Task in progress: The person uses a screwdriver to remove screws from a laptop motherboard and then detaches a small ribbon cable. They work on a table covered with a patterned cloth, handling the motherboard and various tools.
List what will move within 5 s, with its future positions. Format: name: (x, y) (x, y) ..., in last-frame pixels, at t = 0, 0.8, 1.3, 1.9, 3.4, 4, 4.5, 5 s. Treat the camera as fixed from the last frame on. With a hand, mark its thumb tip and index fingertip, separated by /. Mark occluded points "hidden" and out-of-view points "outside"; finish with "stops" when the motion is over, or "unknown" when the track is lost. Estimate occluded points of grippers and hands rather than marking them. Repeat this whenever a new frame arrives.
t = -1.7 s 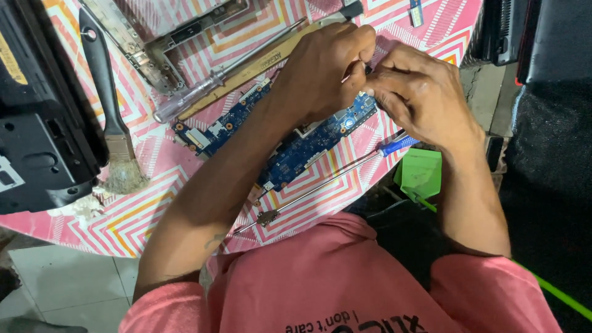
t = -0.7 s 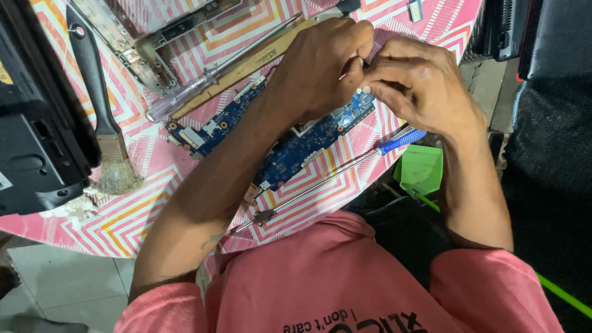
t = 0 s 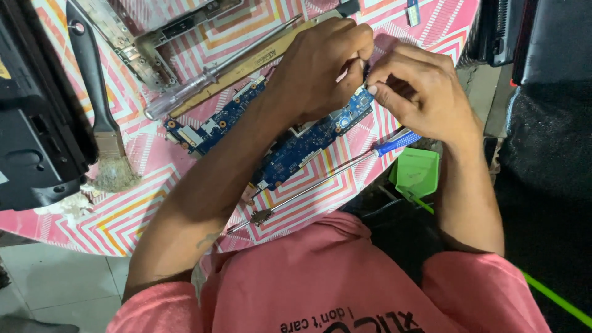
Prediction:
left hand: (353, 65)/(352, 60) (361, 65)/(360, 67) (355, 69)/(349, 70) (358, 89)/(357, 87) (354, 62)/(350, 62) (354, 61)/(350, 62) (355, 65)/(349, 63) (355, 61)/(353, 61)
right hand: (370, 84)/(372, 84) (378, 94)/(369, 95) (371, 98)/(368, 100) (385, 92)/(377, 92) (365, 86)/(367, 90) (365, 88)/(369, 89) stops

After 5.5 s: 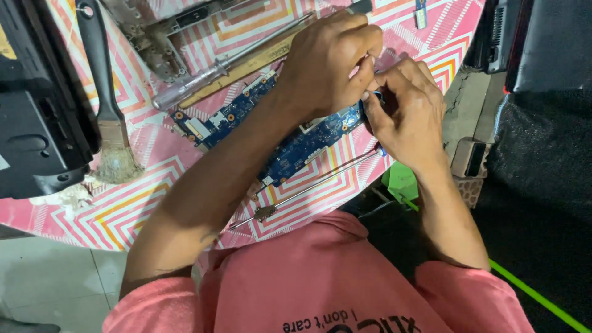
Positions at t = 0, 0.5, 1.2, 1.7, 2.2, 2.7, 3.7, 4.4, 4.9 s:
left hand: (365, 61)/(361, 60) (365, 60)/(363, 60) (377, 98)/(380, 95) (376, 101)/(374, 95) (392, 100)/(386, 87) (401, 111)/(390, 95) (404, 108)/(395, 92) (271, 162)/(272, 154) (249, 234)/(223, 231)
right hand: (369, 93)/(375, 90) (371, 96)/(376, 90) (433, 60)/(433, 62) (418, 63)/(420, 66) (418, 67)/(419, 71) (419, 64)/(421, 70) (420, 65)/(421, 68) (429, 55)/(432, 64) (430, 57)/(432, 63)

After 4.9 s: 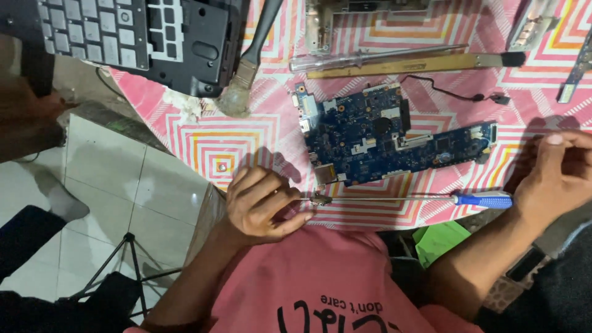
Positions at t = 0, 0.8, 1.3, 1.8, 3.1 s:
thin black cable with connector: (451, 94) (451, 94) (451, 94) (467, 36) (472, 66)
left hand: (315, 210)/(293, 195) (372, 166)/(365, 158) (461, 120)/(458, 106) (457, 65)/(453, 69) (381, 15)/(386, 1)

